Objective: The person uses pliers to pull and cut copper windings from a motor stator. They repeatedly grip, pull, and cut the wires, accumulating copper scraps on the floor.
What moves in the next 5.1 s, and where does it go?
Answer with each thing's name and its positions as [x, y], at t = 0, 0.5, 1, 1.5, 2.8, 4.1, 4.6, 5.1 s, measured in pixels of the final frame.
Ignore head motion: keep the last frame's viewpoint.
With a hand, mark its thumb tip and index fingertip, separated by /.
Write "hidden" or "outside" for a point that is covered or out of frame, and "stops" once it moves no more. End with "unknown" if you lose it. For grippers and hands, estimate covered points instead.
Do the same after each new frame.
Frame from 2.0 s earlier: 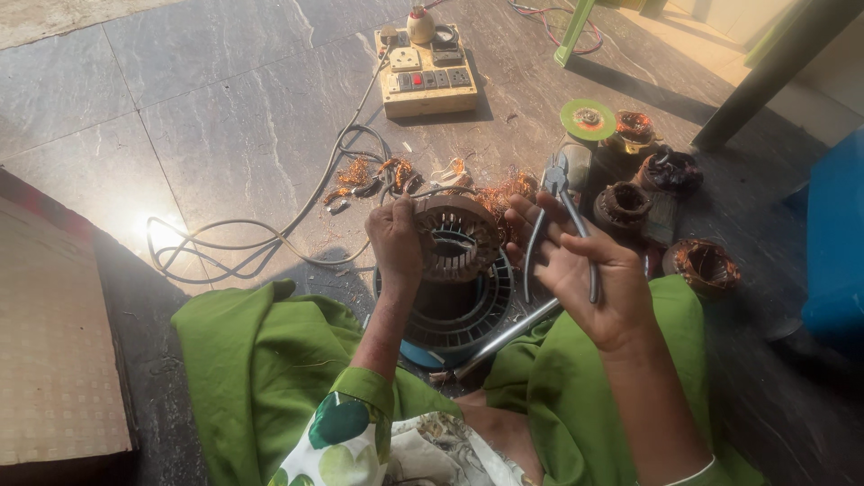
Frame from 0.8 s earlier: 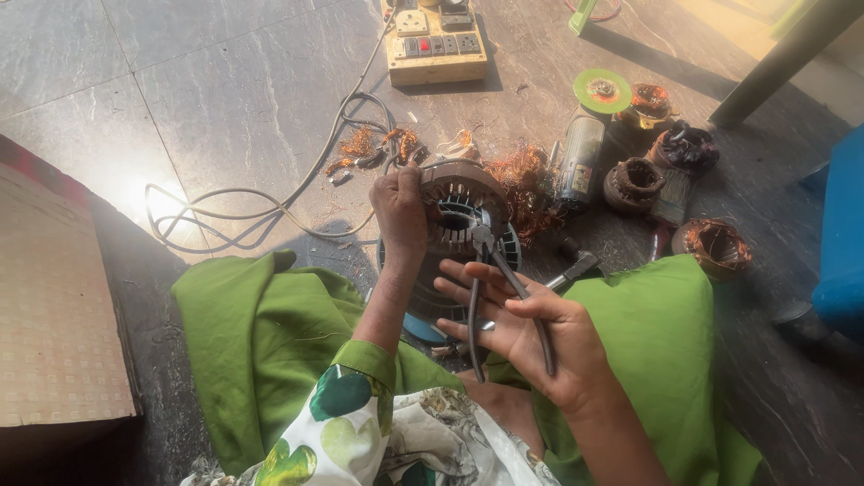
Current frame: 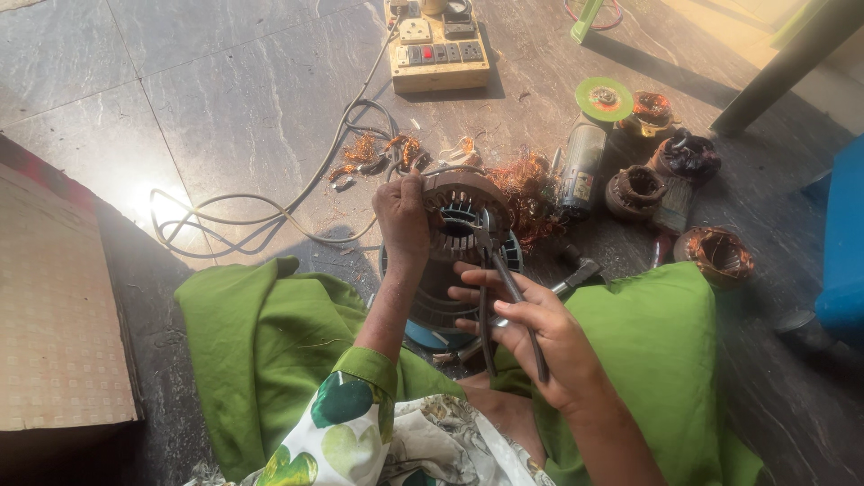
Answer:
rusty slotted motor stator: [463, 215] [464, 215] [464, 217] [463, 217] [464, 218] [462, 219] [466, 225] [473, 238]
metal cutting pliers: [498, 286] [497, 283] [505, 307] [498, 285] [509, 306] [494, 285] [493, 297] [502, 311]
left hand: [410, 171]/[428, 206] [411, 170]/[431, 205] [412, 172]/[436, 202] [410, 174]/[431, 205] [410, 172]/[430, 205] [409, 175]/[434, 203] [412, 172]/[435, 212] [431, 178]/[449, 216]
right hand: [501, 299]/[470, 274] [512, 263]/[489, 283] [510, 310]/[494, 321] [503, 297]/[472, 270] [501, 324]/[480, 300] [505, 279]/[490, 300] [498, 297]/[483, 321] [484, 330]/[477, 344]

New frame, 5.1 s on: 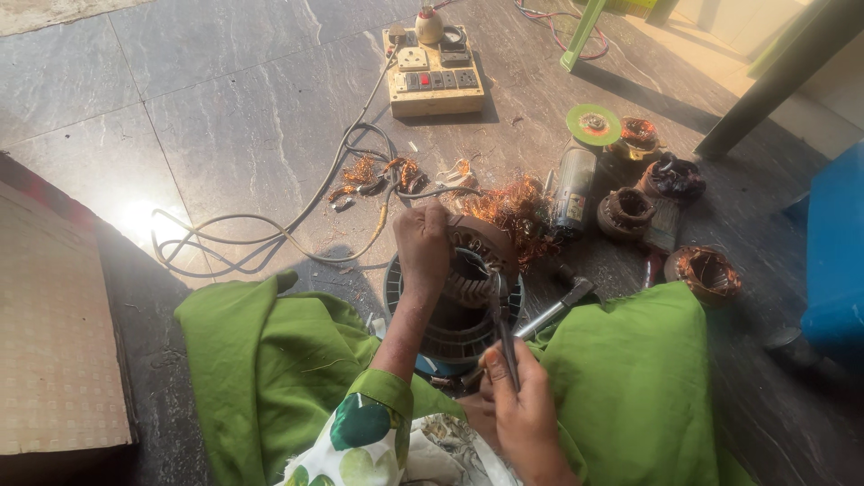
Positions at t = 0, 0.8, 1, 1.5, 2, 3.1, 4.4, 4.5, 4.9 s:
metal cutting pliers: [504, 331] [575, 314] [574, 300] [544, 321] [518, 323] [514, 318] [508, 301] stops
small tan insulation strip: [494, 274] [557, 241] [563, 227] hidden hidden hidden hidden hidden hidden
right hand: [486, 350]/[479, 365] [561, 344]/[563, 347] [559, 328]/[553, 329] [546, 362]/[524, 317] [531, 352]/[503, 317] [503, 332]/[495, 354] [523, 337]/[485, 291] [525, 331]/[487, 288] [516, 297]/[494, 299]

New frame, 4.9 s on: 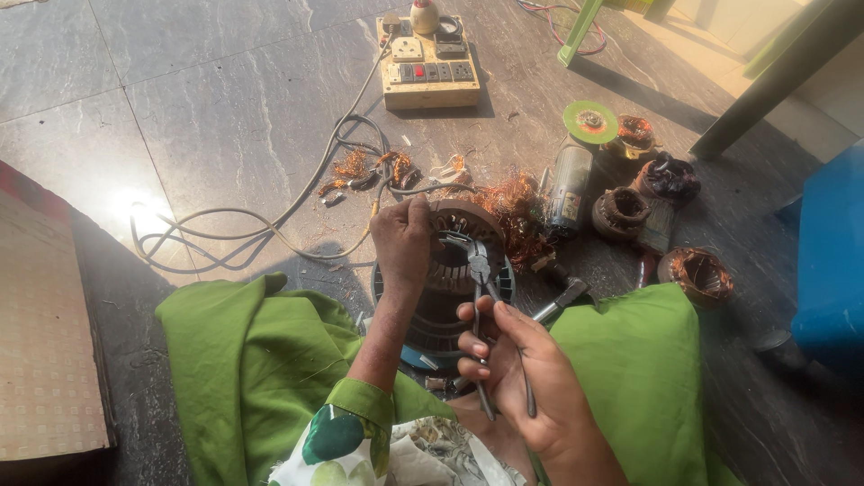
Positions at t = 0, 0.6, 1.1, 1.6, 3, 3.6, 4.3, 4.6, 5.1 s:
metal cutting pliers: [490, 312] [482, 309] [468, 302] [473, 303] [466, 302] [477, 313] [535, 318] [483, 326] [483, 315]
right hand: [502, 304]/[480, 306] [480, 350]/[454, 297] [483, 333]/[451, 283] [483, 307]/[469, 283] [475, 332]/[447, 288] [481, 354]/[495, 340] [547, 363]/[513, 295] [507, 376]/[459, 313] [504, 350]/[469, 292]

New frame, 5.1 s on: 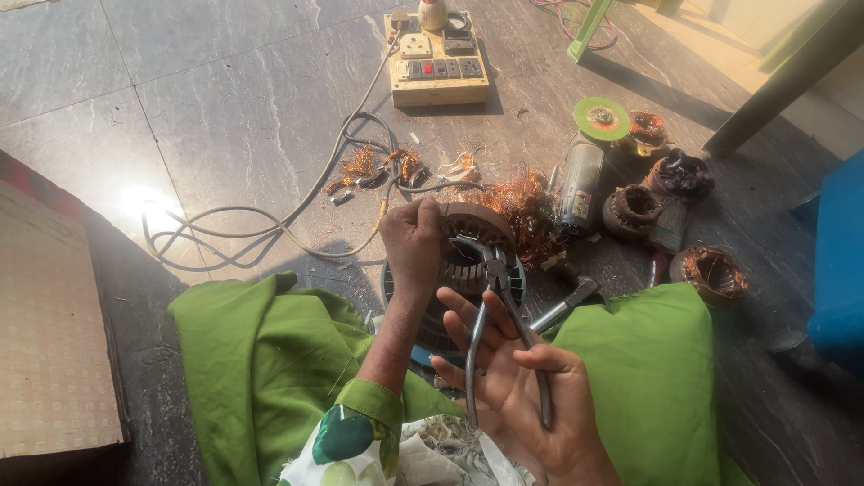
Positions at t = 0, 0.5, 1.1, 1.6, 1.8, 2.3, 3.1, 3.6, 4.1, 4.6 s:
metal cutting pliers: [499, 319] [481, 312] [489, 341] [582, 302] [585, 296] [534, 323] [500, 327] [486, 320] [488, 347] [585, 300]
left hand: [429, 197]/[439, 225] [426, 198]/[441, 225] [427, 197]/[443, 224] [429, 196]/[446, 219] [430, 191]/[446, 221] [451, 192]/[453, 215] [412, 197]/[435, 242] [417, 199]/[438, 238] [409, 190]/[435, 237] [410, 194]/[438, 234]
right hand: [521, 354]/[485, 295] [490, 315]/[481, 305] [499, 350]/[485, 352] [589, 323]/[571, 273] [566, 315]/[553, 287] [537, 343]/[512, 328] [529, 362]/[494, 319] [510, 297]/[496, 339] [515, 345]/[503, 398] [598, 308]/[571, 271]

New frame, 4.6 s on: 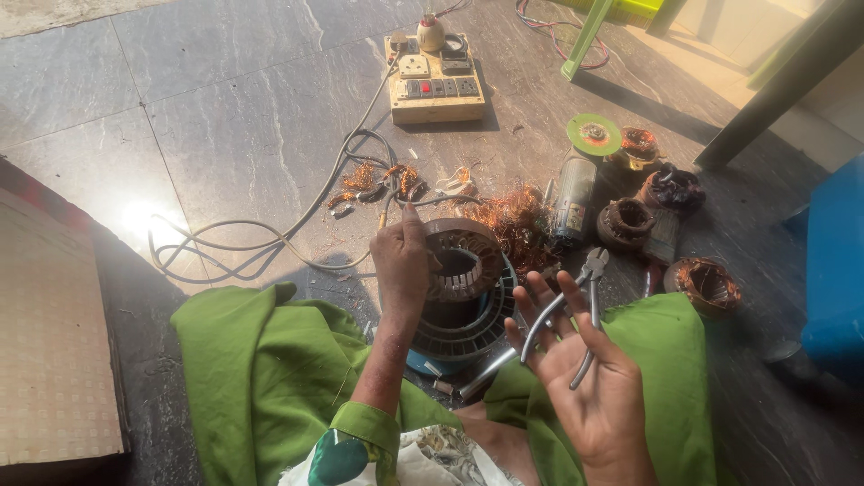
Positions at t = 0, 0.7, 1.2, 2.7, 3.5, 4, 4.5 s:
metal cutting pliers: [575, 306] [472, 311] [478, 308] [482, 307] [485, 317] [478, 390] [550, 313]
right hand: [587, 313]/[561, 279] [483, 362]/[443, 310] [497, 309]/[471, 326] [495, 343]/[465, 313] [489, 327]/[478, 326] [468, 411]/[466, 390] [565, 325]/[542, 316]

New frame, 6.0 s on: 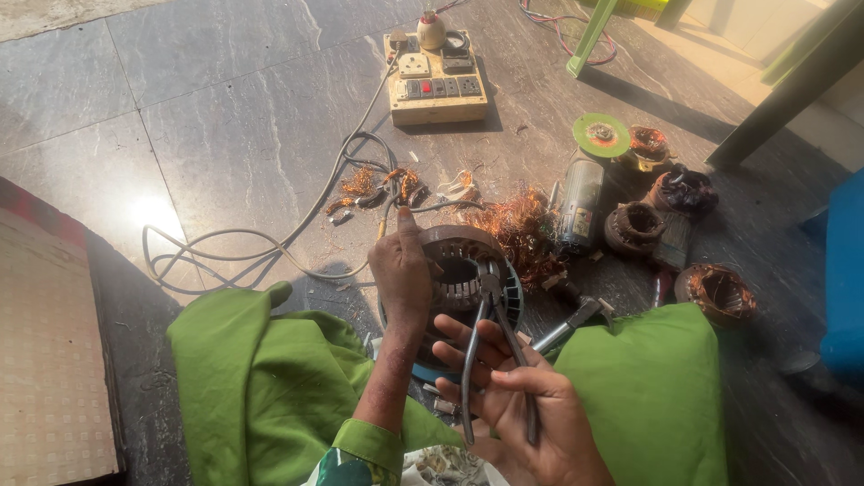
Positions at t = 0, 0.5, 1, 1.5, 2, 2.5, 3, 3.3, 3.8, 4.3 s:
rusty slotted motor stator: [460, 266] [464, 266] [467, 278] [469, 290] [469, 282] [458, 272] [459, 275] [458, 274] [457, 275] [452, 277]
metal cutting pliers: [494, 332] [493, 331] [500, 346] [510, 354] [514, 373] [560, 299] [528, 252] [524, 246] [522, 246] [550, 250]
small tan insulation strip: hidden hidden hidden [483, 294] [488, 314] [572, 219] [540, 184] [540, 184] [540, 184] hidden
left hand: [402, 213]/[434, 255] [408, 212]/[436, 256] [407, 211]/[439, 259] [422, 208]/[447, 261] [428, 205]/[440, 259] [397, 204]/[434, 246] [401, 221]/[433, 245] [406, 217]/[434, 241] [400, 217]/[419, 266] [446, 193]/[426, 256]
right hand: [497, 373]/[478, 325] [490, 375]/[502, 358] [508, 395]/[504, 391] [520, 397]/[513, 403] [530, 395]/[509, 390] [552, 344]/[552, 343] [475, 297]/[501, 283] [472, 291]/[498, 281] [476, 287]/[499, 280] [509, 286]/[525, 282]

